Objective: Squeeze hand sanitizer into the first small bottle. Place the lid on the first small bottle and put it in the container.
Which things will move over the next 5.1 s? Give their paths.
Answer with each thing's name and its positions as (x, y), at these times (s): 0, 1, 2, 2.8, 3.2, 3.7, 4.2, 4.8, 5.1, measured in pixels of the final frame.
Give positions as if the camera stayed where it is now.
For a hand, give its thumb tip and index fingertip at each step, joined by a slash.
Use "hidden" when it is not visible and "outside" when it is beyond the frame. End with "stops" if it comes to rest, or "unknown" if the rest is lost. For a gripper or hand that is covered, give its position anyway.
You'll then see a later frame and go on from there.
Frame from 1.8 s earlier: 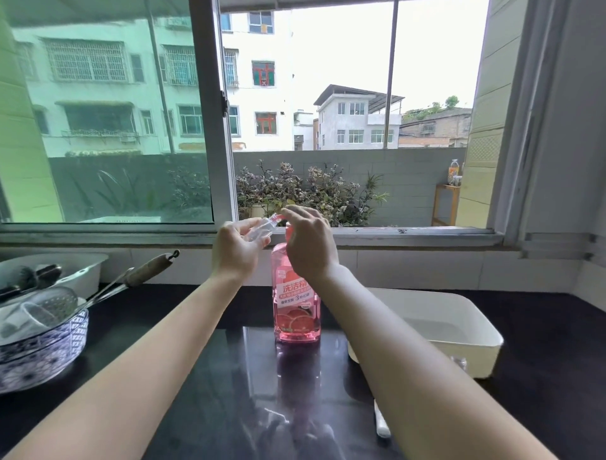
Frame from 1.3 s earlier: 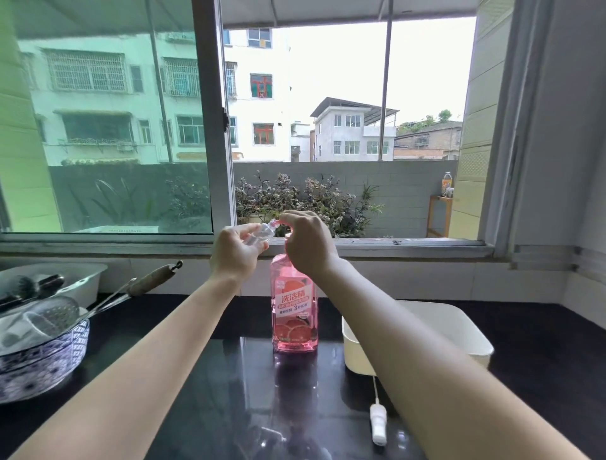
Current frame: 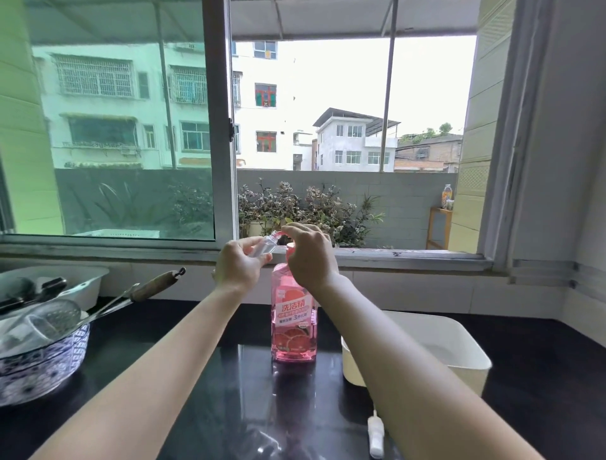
small clear plastic bottle: (264, 247) (264, 253) (349, 383) (363, 409) (366, 412) (372, 415) stops
white spray lid with tube: (376, 435) (376, 435) (377, 440) (398, 339) (373, 368) (374, 377) stops
left hand: (272, 252)/(261, 238) (272, 257)/(259, 245) (360, 396)/(347, 374) (373, 420)/(364, 398) (373, 423)/(370, 405) (374, 423)/(380, 397) (370, 420)/(369, 386) (371, 421)/(376, 389) (372, 422)/(380, 409)
right hand: (298, 247)/(281, 228) (292, 252)/(279, 219) (392, 432)/(358, 434) (388, 344)/(389, 332) (365, 367)/(365, 363) (367, 384)/(372, 382) (382, 380)/(368, 378) (376, 384)/(376, 379) (370, 386)/(384, 385)

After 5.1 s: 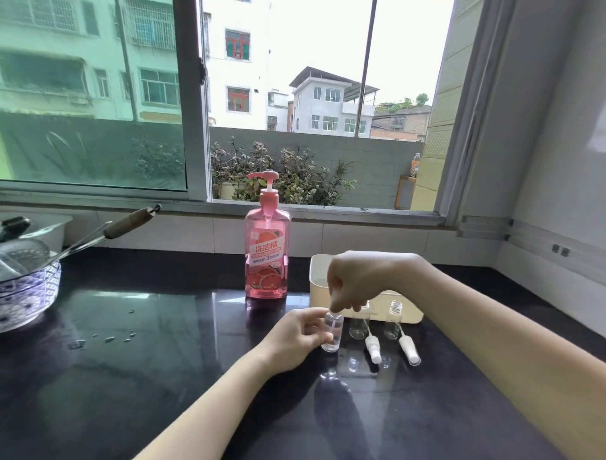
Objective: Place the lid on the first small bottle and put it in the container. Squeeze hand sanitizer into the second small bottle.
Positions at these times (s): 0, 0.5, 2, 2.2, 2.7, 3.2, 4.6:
small clear plastic bottle: (332, 332) (332, 332) (331, 331) (329, 315) (328, 269) (328, 271) hidden
white spray lid with tube: (337, 300) (335, 301) (335, 298) (334, 283) (330, 245) stops
small clear plastic bottle: (359, 322) (359, 322) (359, 322) (359, 322) (359, 322) (359, 322) (251, 254)
left hand: (332, 336)/(340, 325) (331, 335)/(338, 327) (335, 334)/(336, 322) (338, 308)/(330, 284) (293, 290)/(289, 276) (293, 291)/(288, 275) (259, 267)/(249, 256)
right hand: (332, 306)/(344, 306) (335, 309)/(327, 304) (326, 302)/(339, 307) (319, 292)/(339, 296) (320, 248)/(334, 249) (325, 246)/(341, 246) (307, 252)/(307, 245)

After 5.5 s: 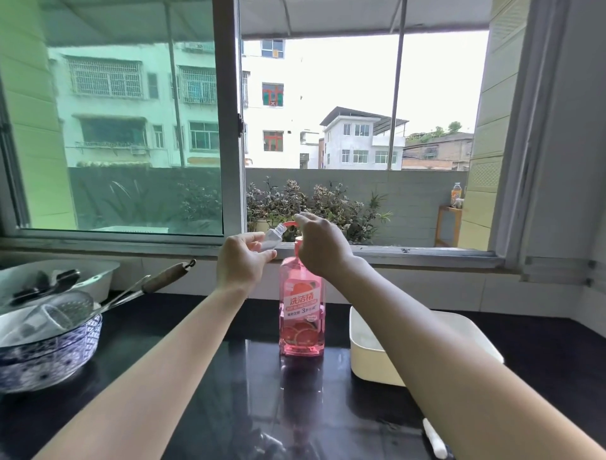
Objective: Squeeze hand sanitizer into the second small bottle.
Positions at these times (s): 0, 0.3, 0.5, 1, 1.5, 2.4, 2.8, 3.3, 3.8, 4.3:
left hand: (276, 251)/(260, 233) (277, 256)/(264, 240) (269, 257)/(257, 245) (273, 254)/(260, 236) (277, 249)/(264, 229) (279, 251)/(269, 233) (279, 248)/(270, 230) (278, 242)/(269, 224) (278, 244)/(269, 224) (278, 249)/(269, 230)

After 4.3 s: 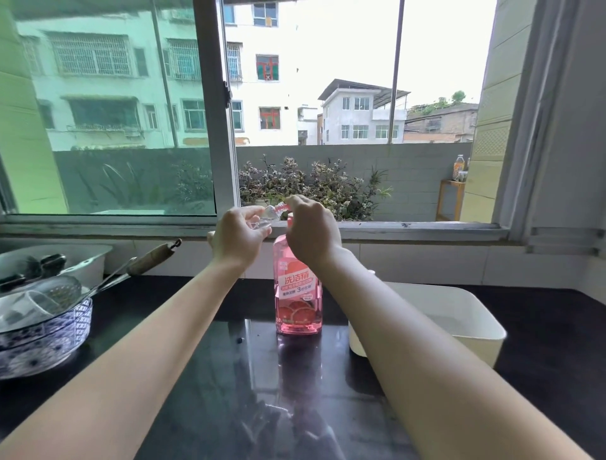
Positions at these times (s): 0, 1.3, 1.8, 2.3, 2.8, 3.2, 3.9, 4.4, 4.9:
small clear plastic bottle: (266, 217) (262, 219) (263, 221) (263, 217) (264, 219) (267, 224) (267, 225) (264, 230) (259, 235)
left hand: (270, 225)/(261, 206) (270, 227)/(256, 209) (269, 231)/(256, 213) (270, 229)/(255, 211) (270, 229)/(255, 216) (275, 234)/(257, 219) (274, 232)/(256, 218) (272, 237)/(257, 223) (269, 240)/(253, 233)
right hand: (298, 216)/(290, 205) (302, 217)/(288, 200) (298, 218)/(287, 204) (304, 208)/(292, 196) (303, 205)/(291, 197) (300, 212)/(291, 205) (297, 217)/(289, 205) (303, 211)/(289, 198) (301, 223)/(289, 180)

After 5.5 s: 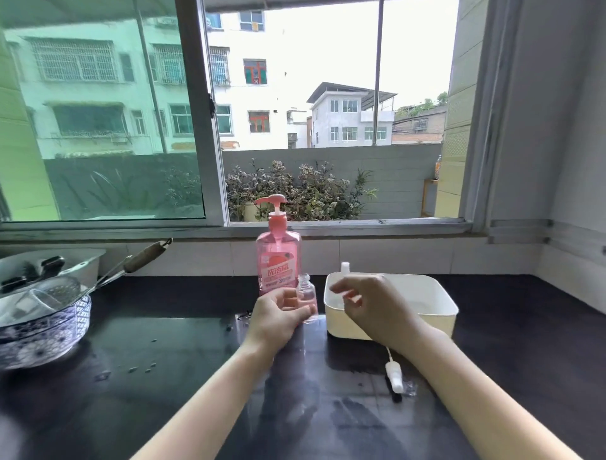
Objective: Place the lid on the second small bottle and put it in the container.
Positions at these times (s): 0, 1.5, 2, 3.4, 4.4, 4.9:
small clear plastic bottle: (306, 298) (360, 354) stops
white spray lid with tube: (394, 376) (372, 290) (361, 323) (368, 324) stops
left hand: (316, 310)/(309, 299) (368, 370)/(366, 353) (369, 369)/(366, 354) (371, 365)/(365, 367) (371, 366)/(368, 358) (368, 364)/(356, 365)
right hand: (350, 297)/(328, 290) (365, 291)/(368, 287) (352, 327)/(358, 323) (357, 329)/(367, 332) (361, 326)/(365, 332) (351, 338)/(377, 333)

